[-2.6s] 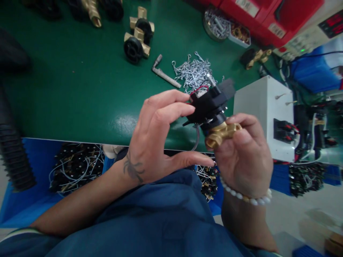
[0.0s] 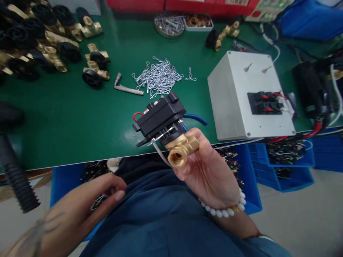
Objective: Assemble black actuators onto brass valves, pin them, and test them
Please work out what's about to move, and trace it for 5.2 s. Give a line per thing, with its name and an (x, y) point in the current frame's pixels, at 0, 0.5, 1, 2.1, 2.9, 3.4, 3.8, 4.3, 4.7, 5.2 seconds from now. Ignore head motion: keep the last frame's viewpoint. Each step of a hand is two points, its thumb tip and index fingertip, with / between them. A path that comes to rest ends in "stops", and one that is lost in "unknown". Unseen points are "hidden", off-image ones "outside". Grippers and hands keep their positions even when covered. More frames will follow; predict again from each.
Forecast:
black actuator with brass valve: (165, 126) (184, 136) (190, 161) (186, 163) (179, 156) (175, 151) (180, 145) (182, 134) (178, 135) (178, 141)
left hand: (123, 197)/(125, 195) (112, 186)/(108, 192) unknown
right hand: (200, 137)/(189, 141) (232, 146)/(209, 150) (250, 172)/(204, 168) (230, 186)/(198, 180) (218, 179)/(188, 170) (215, 174)/(183, 166) (215, 172)/(191, 165) (225, 160)/(196, 158) (214, 167)/(192, 158) (191, 151)/(170, 140)

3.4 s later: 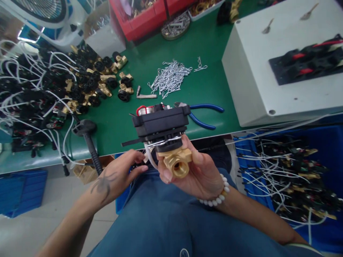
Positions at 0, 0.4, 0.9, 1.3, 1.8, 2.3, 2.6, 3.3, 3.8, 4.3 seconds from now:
black actuator with brass valve: (164, 133) (166, 128) (170, 121) (167, 121) (170, 127) (165, 126) (163, 128) (169, 127) (157, 118) (165, 117)
right hand: (196, 149)/(178, 147) (190, 145)/(186, 147) (194, 133)/(190, 141) (187, 141)/(186, 140) (176, 132)/(173, 130) (169, 130)/(158, 126) (168, 134)/(155, 131) (167, 130)/(156, 131) (259, 28)/(270, 16) outside/(278, 23)

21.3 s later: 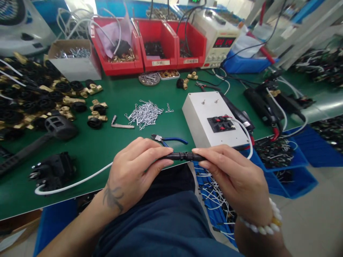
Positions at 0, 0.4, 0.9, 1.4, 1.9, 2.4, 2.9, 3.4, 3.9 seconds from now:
black actuator with white cable: (55, 171) (55, 171) (67, 168) (130, 149) (149, 156) (154, 161) (155, 162) (156, 163) (149, 151)
test cable with black connector: (193, 156) (189, 165) (173, 172) (173, 172) (173, 172) hidden hidden hidden hidden
left hand: (170, 157)/(171, 152) (175, 168)/(173, 162) (54, 167)/(50, 177) (135, 154)/(125, 139) (156, 166)/(140, 136) (159, 179)/(143, 142) (161, 181)/(145, 141) (161, 181)/(149, 145) (149, 160)/(147, 144)
right hand: (202, 160)/(193, 151) (194, 168)/(187, 163) (208, 140)/(202, 137) (206, 98)/(203, 99) (207, 96)/(206, 99) (206, 97)/(207, 97) stops

